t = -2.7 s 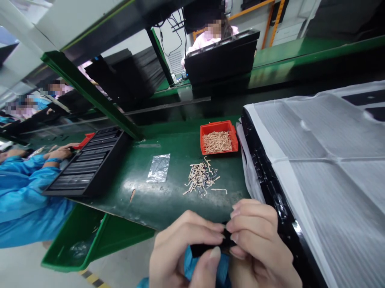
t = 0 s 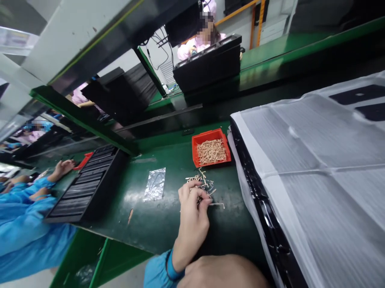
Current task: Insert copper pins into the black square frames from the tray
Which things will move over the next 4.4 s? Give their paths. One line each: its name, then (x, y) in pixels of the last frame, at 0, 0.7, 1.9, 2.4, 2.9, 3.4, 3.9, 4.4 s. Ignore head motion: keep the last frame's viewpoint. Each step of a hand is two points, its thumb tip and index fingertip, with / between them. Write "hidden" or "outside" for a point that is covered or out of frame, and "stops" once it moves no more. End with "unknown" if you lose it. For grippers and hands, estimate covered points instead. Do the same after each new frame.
bent copper pin: (217, 205) hidden (173, 221) (179, 221) (186, 214) (191, 209) (141, 207) (134, 233)
left hand: (200, 197)/(205, 203) (202, 198)/(203, 206) (176, 220)/(178, 221) (179, 218)/(180, 220) (185, 206)/(185, 213) (183, 212)/(190, 209) (134, 201)/(143, 203) (112, 246)/(124, 174)

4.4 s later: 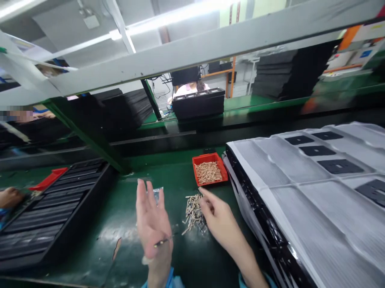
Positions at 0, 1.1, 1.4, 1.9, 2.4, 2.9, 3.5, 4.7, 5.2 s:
black square frame: hidden outside outside outside (226, 186) (212, 217) (219, 216) (203, 230) (198, 225)
bent copper pin: (162, 242) (205, 216) (208, 214) (215, 210) (222, 206) (228, 215) (231, 217) (218, 225) (216, 217)
left hand: (150, 251)/(145, 184) (362, 178)/(342, 171) outside outside (214, 189)/(207, 175) (215, 221)/(219, 215) (221, 217)/(223, 217) (212, 231)/(198, 209) (205, 222)/(196, 209)
right hand: (198, 194)/(195, 190) (207, 196)/(201, 207) unknown

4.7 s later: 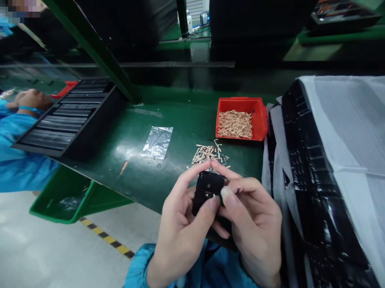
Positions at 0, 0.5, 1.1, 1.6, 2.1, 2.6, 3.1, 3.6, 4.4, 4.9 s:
black square frame: (209, 194) (204, 184) (203, 181) (224, 186) (238, 186) (249, 187) (250, 190) (238, 197) (226, 244) (229, 256)
bent copper pin: (232, 193) (231, 182) (238, 187) (251, 192) (252, 186) (251, 188) (251, 188) (243, 192) (244, 213) (265, 226)
left hand: (220, 195)/(208, 164) (213, 182)/(205, 164) (199, 176)/(208, 179) (219, 181)/(203, 164) (213, 178)/(201, 159) (222, 186)/(222, 164) (229, 191)/(222, 163) (209, 191)/(226, 174) (220, 232)/(216, 190) (210, 215)/(223, 206)
right hand: (224, 189)/(226, 198) (228, 181)/(228, 190) (240, 182)/(237, 190) (249, 190)/(249, 199) (251, 183)/(248, 191) (246, 186)/(245, 192) (251, 185)/(243, 193) (239, 188)/(239, 199) (239, 211)/(237, 220) (274, 225)/(260, 227)

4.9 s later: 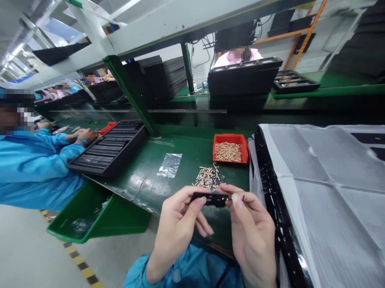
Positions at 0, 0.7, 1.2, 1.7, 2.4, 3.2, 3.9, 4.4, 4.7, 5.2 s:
black square frame: (210, 199) (215, 200) (222, 213) (205, 199) (209, 200) (214, 205) (212, 204) (214, 203) (210, 203) (204, 201)
bent copper pin: (233, 200) (231, 200) (238, 199) (229, 195) (222, 196) (225, 204) (223, 205) (223, 203) (219, 204) hidden
left hand: (206, 198)/(212, 192) (213, 200)/(208, 179) (223, 219)/(219, 220) (211, 194)/(210, 190) (212, 198)/(216, 191) (207, 198)/(217, 195) (202, 194)/(210, 198) (205, 193)/(211, 202) (202, 193)/(209, 206) (192, 190)/(200, 204)
right hand: (236, 197)/(232, 202) (230, 198)/(229, 204) (235, 196)/(233, 204) (224, 194)/(223, 198) (220, 196)/(219, 202) (221, 203)/(220, 206) (220, 205)/(220, 209) (220, 204)/(221, 205) (217, 205)/(215, 205) (223, 202)/(219, 209)

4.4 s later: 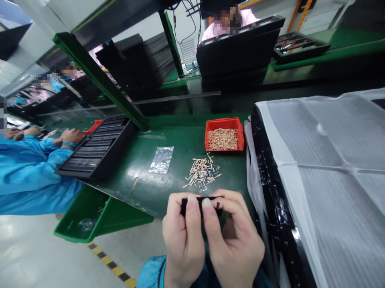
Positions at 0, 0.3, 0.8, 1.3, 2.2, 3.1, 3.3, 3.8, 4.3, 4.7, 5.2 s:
black square frame: (201, 206) (197, 207) (188, 207) (185, 213) (177, 216) (176, 224) (184, 222) (198, 221) (190, 223) (188, 226) (188, 223)
left hand: (189, 196)/(199, 204) (186, 197)/(196, 209) (172, 196)/(184, 210) (170, 198)/(182, 212) (194, 204)/(181, 215) (169, 213)/(180, 222) (181, 219)/(193, 229) (189, 219)/(204, 225) (178, 225)/(192, 231) (173, 225)/(186, 233) (179, 224)/(187, 230)
right hand: (209, 206)/(208, 209) (205, 209)/(202, 210) (211, 205)/(206, 214) (204, 214)/(204, 231) (201, 225)/(198, 248) (199, 213)/(189, 215) (199, 216)/(194, 227) (208, 210)/(204, 221) (204, 217)/(190, 229) (203, 222)/(186, 224) (193, 220)/(189, 229)

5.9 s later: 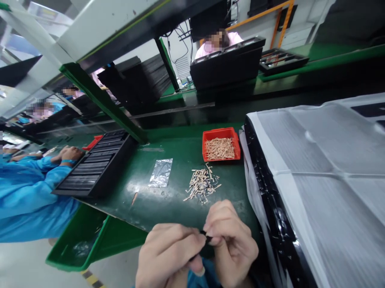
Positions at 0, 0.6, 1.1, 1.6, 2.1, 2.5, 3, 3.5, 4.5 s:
black square frame: (205, 236) (215, 235) (202, 216) (206, 215) (207, 217) (195, 211) (188, 213) (188, 211) (206, 211)
right hand: (216, 233)/(206, 241) (226, 235)/(217, 239) (224, 218)/(219, 215) (231, 217)/(224, 210) (232, 221)/(227, 227) (218, 211)/(212, 217) (205, 215)/(204, 222) (204, 215)/(204, 218) (222, 208)/(217, 214)

